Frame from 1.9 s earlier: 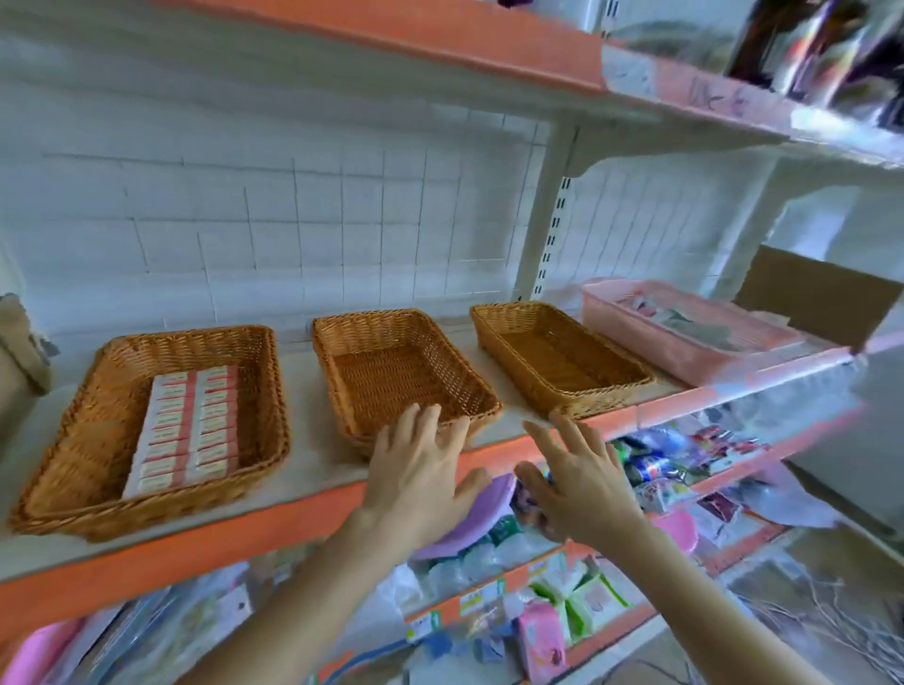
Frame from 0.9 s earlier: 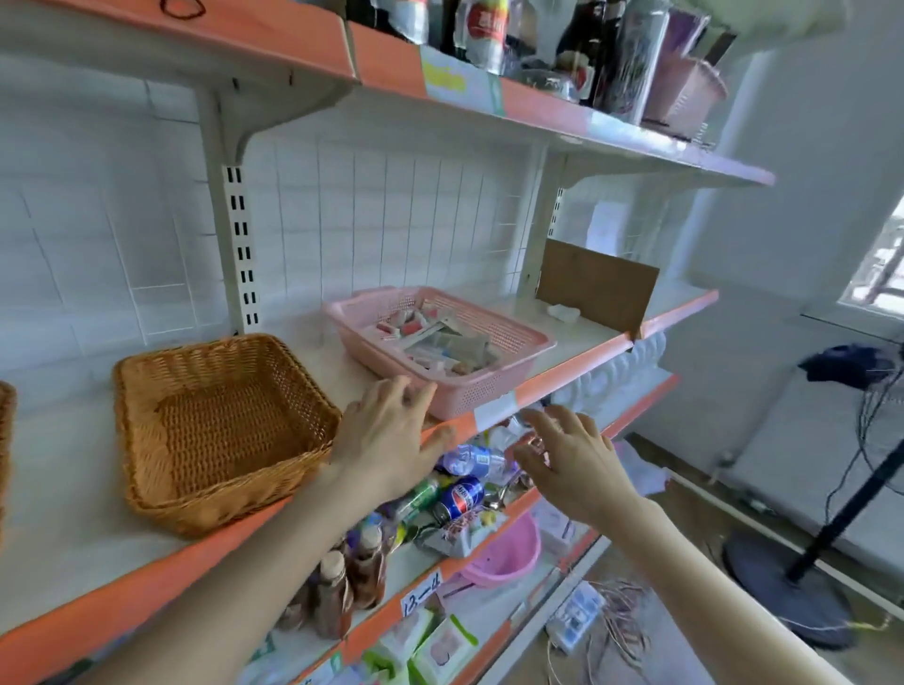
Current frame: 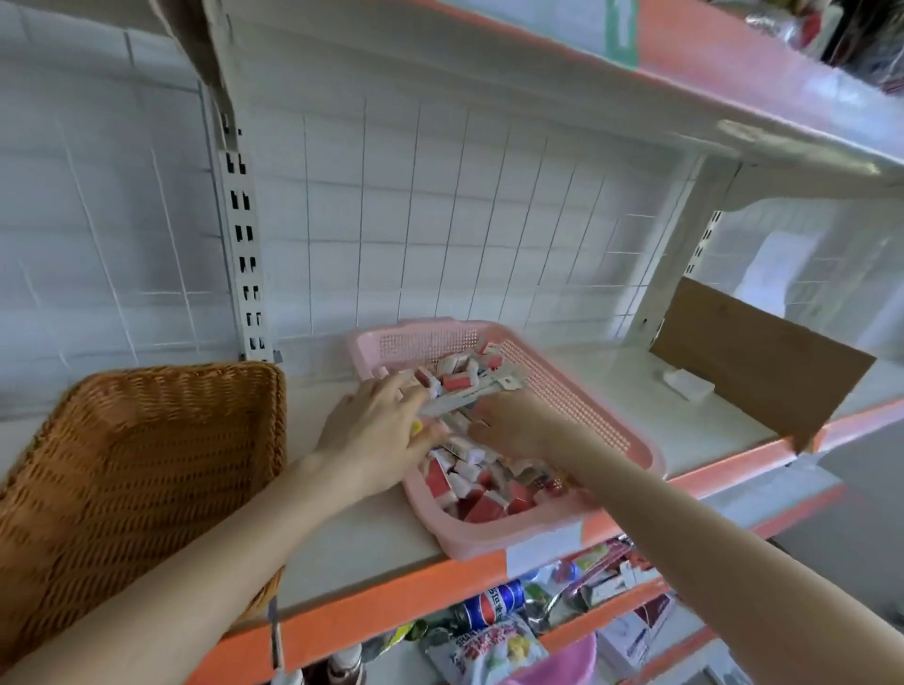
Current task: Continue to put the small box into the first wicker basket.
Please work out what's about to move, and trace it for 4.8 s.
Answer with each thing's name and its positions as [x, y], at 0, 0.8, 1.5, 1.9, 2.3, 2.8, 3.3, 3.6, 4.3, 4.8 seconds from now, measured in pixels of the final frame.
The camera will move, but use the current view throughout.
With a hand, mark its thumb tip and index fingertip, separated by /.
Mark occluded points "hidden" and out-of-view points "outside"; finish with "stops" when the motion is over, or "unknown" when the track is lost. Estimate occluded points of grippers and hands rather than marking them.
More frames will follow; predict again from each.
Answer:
small red and white eraser box: hidden [496, 376] [510, 373] [532, 408] [536, 408] [542, 398] [273, 492] outside hidden outside
small red and white eraser box: hidden hidden hidden hidden hidden [486, 385] [120, 512] hidden hidden hidden
left hand: [449, 416]/[435, 377] [474, 411]/[467, 360] [499, 382]/[506, 351] [441, 430]/[432, 423] [459, 415]/[458, 403] [513, 405]/[468, 363] [113, 560]/[101, 502] unknown
right hand: [467, 423]/[480, 432] [484, 398]/[480, 375] [506, 388]/[500, 361] [532, 414]/[526, 393] [534, 411]/[525, 393] [541, 406]/[530, 388] [274, 519]/[230, 483] unknown

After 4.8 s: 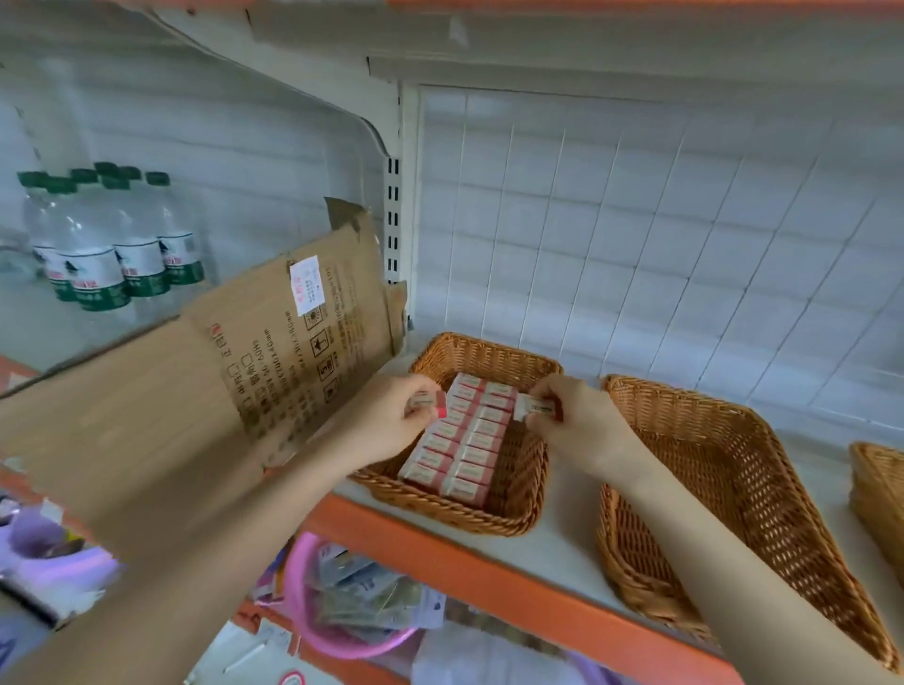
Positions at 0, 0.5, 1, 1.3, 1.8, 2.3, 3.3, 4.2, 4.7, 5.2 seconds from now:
small red and white eraser box: [537, 408] [508, 379] [495, 384] stops
small red and white eraser box: [427, 404] [449, 389] [451, 393] [450, 395] [450, 396] [474, 375] [482, 385] [481, 383] [468, 378] [468, 378]
left hand: [436, 406]/[444, 385] [452, 385]/[462, 364] [451, 388]/[461, 365] [452, 389]/[462, 365] [452, 392]/[461, 368] [474, 374]/[480, 358] [469, 379]/[478, 375] [473, 378]/[480, 363] [474, 411]/[471, 385] [642, 524]/[625, 472]
right hand: [531, 409]/[526, 394] [515, 378]/[515, 371] [500, 378]/[504, 377] [499, 379]/[501, 378] [494, 384]/[502, 377] [504, 405]/[515, 386] [492, 414]/[508, 409] [495, 415]/[511, 411] [501, 407]/[520, 391] [702, 555]/[736, 518]

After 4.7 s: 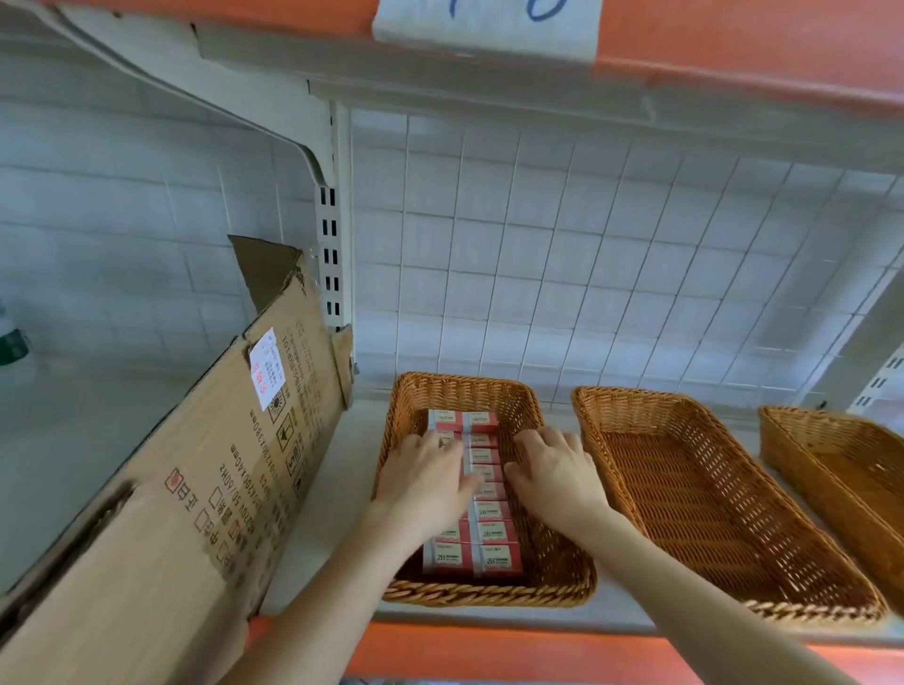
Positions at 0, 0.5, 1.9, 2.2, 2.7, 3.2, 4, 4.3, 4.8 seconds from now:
left hand: [481, 465]/[462, 433] [701, 555]/[655, 499] outside outside outside outside outside outside outside
right hand: [506, 454]/[513, 428] [747, 564]/[752, 518] outside outside outside outside outside outside outside

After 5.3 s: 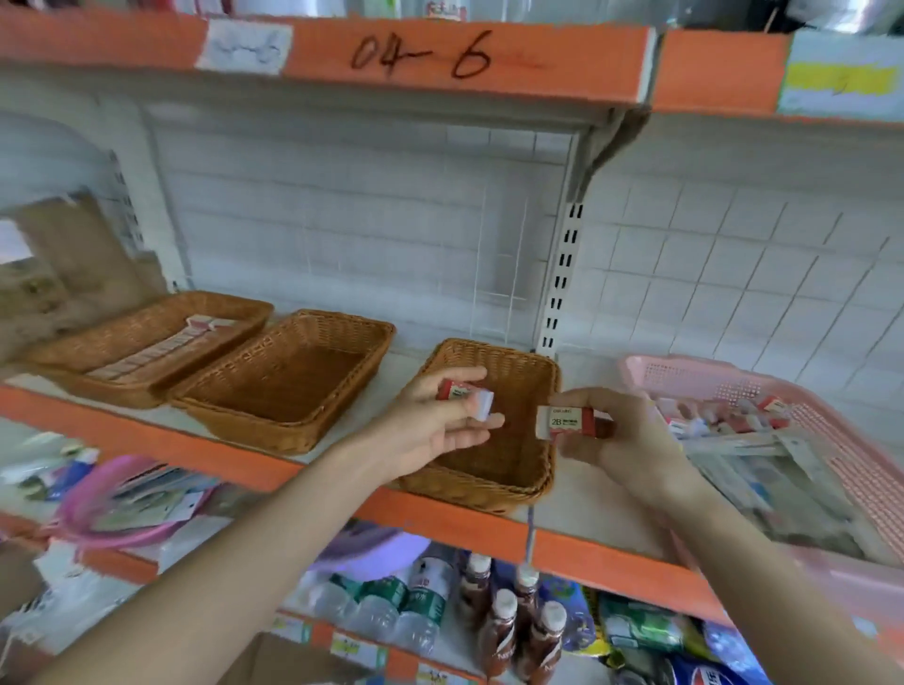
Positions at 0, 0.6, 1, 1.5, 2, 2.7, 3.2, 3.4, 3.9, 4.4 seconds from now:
small red and white eraser box: [568, 421] [153, 444] [158, 361] [188, 329] [200, 323] [194, 330] [195, 332] [195, 332] [205, 330] [207, 333]
small red and white eraser box: [465, 397] [23, 440] [54, 364] [86, 321] [148, 310] [173, 322] [174, 320] [175, 320] [183, 323] [176, 321]
left hand: [481, 407]/[492, 376] [64, 459]/[81, 406] [98, 371]/[102, 366] [113, 321]/[126, 328] [167, 319]/[179, 312] [187, 325]/[182, 328] [186, 322]/[182, 324] [185, 321]/[183, 325] [186, 325]/[192, 325] [192, 326]/[176, 330]
right hand: [551, 444]/[543, 409] [158, 467]/[130, 459] [147, 381]/[136, 358] [182, 329]/[180, 319] [196, 324]/[202, 314] [187, 331]/[197, 320] [189, 334]/[198, 322] [188, 334]/[197, 322] [202, 327]/[213, 320] [204, 331]/[218, 328]

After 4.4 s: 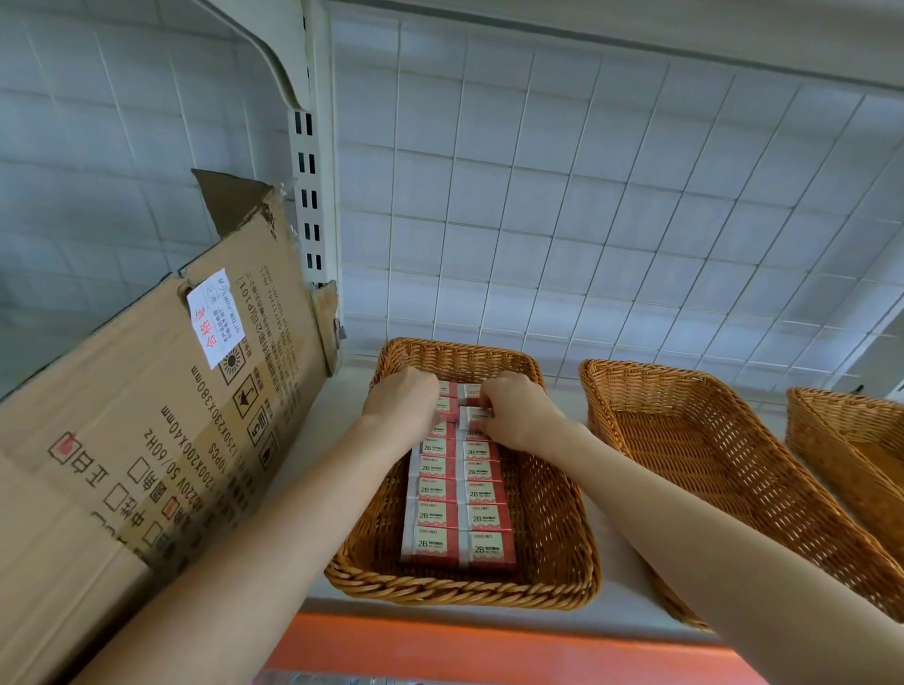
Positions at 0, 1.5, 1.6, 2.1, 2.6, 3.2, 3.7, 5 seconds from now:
left hand: [429, 402]/[421, 415] [448, 402]/[436, 376] [463, 404]/[446, 362] [893, 543]/[824, 473] outside outside outside outside
right hand: [472, 412]/[482, 403] [512, 393]/[510, 362] [541, 394]/[542, 356] outside outside outside outside outside

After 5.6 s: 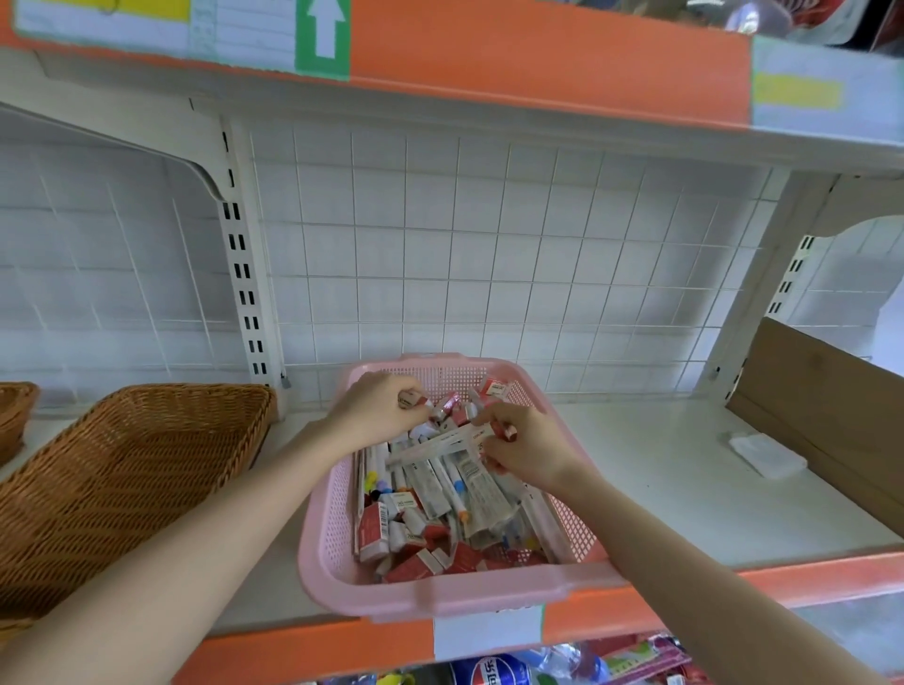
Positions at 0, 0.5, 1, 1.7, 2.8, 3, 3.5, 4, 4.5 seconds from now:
small red and white eraser box: [500, 431] [477, 408] [245, 446] outside outside outside outside outside outside
small red and white eraser box: [412, 400] [392, 433] [92, 502] outside outside outside outside outside outside
left hand: [432, 404]/[430, 396] [406, 435]/[405, 433] [129, 498]/[139, 471] outside outside outside outside outside outside
right hand: [493, 439]/[470, 424] [445, 418]/[454, 410] [221, 459]/[217, 436] outside outside outside outside outside outside

